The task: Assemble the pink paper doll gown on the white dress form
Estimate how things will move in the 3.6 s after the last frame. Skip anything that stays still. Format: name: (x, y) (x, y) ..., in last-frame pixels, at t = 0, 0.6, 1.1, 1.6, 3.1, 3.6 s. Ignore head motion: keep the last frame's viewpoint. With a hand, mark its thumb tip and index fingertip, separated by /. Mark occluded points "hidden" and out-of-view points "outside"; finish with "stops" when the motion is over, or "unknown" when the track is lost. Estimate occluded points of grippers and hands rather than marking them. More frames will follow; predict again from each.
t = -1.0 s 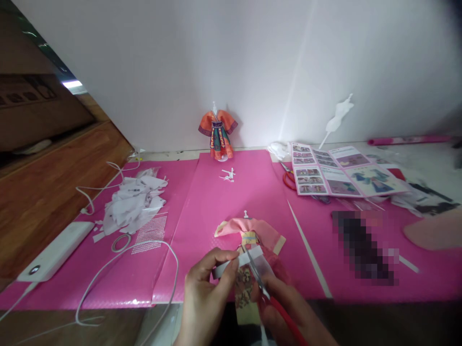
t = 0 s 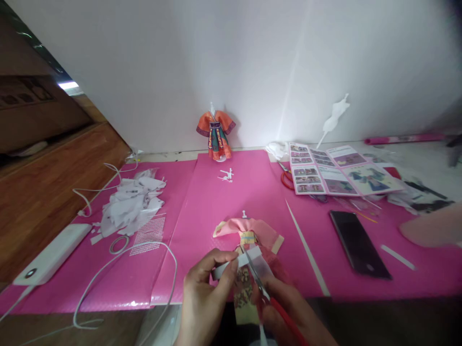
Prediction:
red-handled scissors: (269, 299) (271, 301) (271, 300) (278, 280) (303, 229) (304, 213)
white tape roll: (219, 272) (220, 273) (220, 273) (209, 255) (190, 198) (190, 198)
small white tape piece: hidden hidden (244, 261) (228, 246) (240, 245) (237, 270)
left hand: (233, 261)/(237, 259) (235, 262)/(238, 260) (235, 262)/(239, 262) (223, 246)/(227, 245) (237, 247)/(234, 253) (235, 270)/(230, 279)
right hand: (260, 312)/(248, 310) (260, 313)/(254, 312) (259, 312)/(255, 314) (272, 295)/(267, 282) (297, 231)/(298, 220) (298, 212)/(308, 207)

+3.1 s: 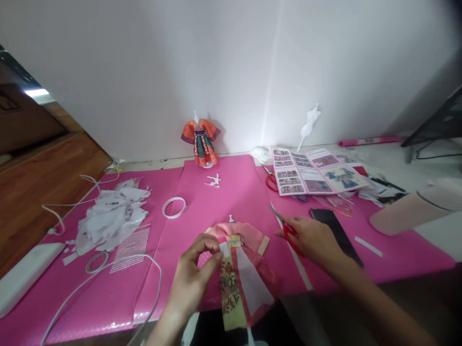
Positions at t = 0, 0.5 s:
red-handled scissors: (287, 229) (288, 214)
small white tape piece: (224, 250) (223, 275)
left hand: (220, 252)/(218, 258) (220, 275)/(215, 286)
right hand: (281, 231)/(282, 220) (282, 213)/(291, 208)

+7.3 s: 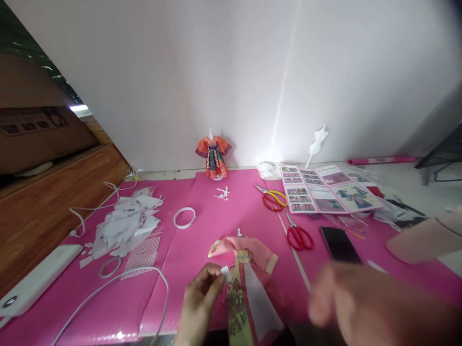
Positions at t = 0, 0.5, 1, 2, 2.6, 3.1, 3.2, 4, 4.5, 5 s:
small white tape piece: (226, 273) (231, 286) (241, 293) (256, 302) (266, 285) (261, 290) (261, 291) (259, 292) (260, 291) (258, 271)
left hand: (227, 273)/(221, 281) (232, 289)/(225, 293) (241, 296)/(237, 300) (251, 304)/(252, 311) (237, 269)/(239, 273) (239, 264)/(243, 268) (239, 263)/(243, 267) (245, 262)/(247, 265) (243, 258)/(247, 265) (238, 257)/(241, 261)

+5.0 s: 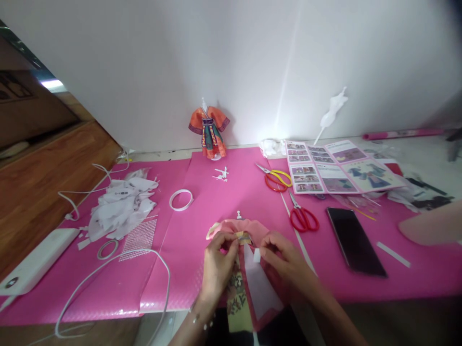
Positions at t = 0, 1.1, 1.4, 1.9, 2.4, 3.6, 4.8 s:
small white tape piece: (257, 255) (257, 248) (256, 262) (254, 264) (251, 259) (251, 234) (246, 238)
right hand: (262, 249)/(263, 256) (260, 240)/(263, 246) (261, 255)/(262, 261) (259, 258)/(259, 264) (257, 251)/(258, 257) (255, 228)/(255, 234) (248, 233)/(248, 239)

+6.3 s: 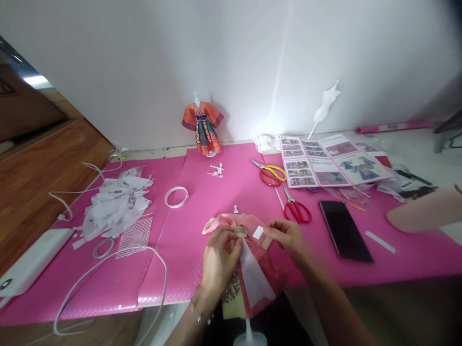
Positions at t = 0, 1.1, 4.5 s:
small white tape piece: (258, 232) (231, 256) (224, 281)
left hand: (238, 238)/(239, 241) (230, 259)/(224, 272) (223, 279)/(212, 289)
right hand: (263, 228)/(265, 234) (295, 208)/(300, 206) unknown

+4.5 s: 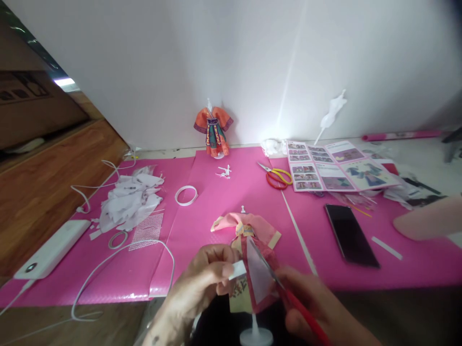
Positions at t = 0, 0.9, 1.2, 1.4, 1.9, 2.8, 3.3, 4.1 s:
red-handled scissors: hidden (293, 293) (295, 294) (296, 294) (296, 281) (296, 276) (297, 278) (294, 265)
small white tape piece: (238, 269) (267, 252) (269, 253) (270, 252) (268, 243) (259, 260) (260, 260) (251, 228)
left hand: (238, 266)/(226, 276) (253, 279)/(259, 272) (250, 278)/(262, 271) (252, 278)/(264, 271) (249, 263)/(264, 258) (248, 260)/(263, 253) (249, 258)/(266, 256) (242, 255)/(249, 243)

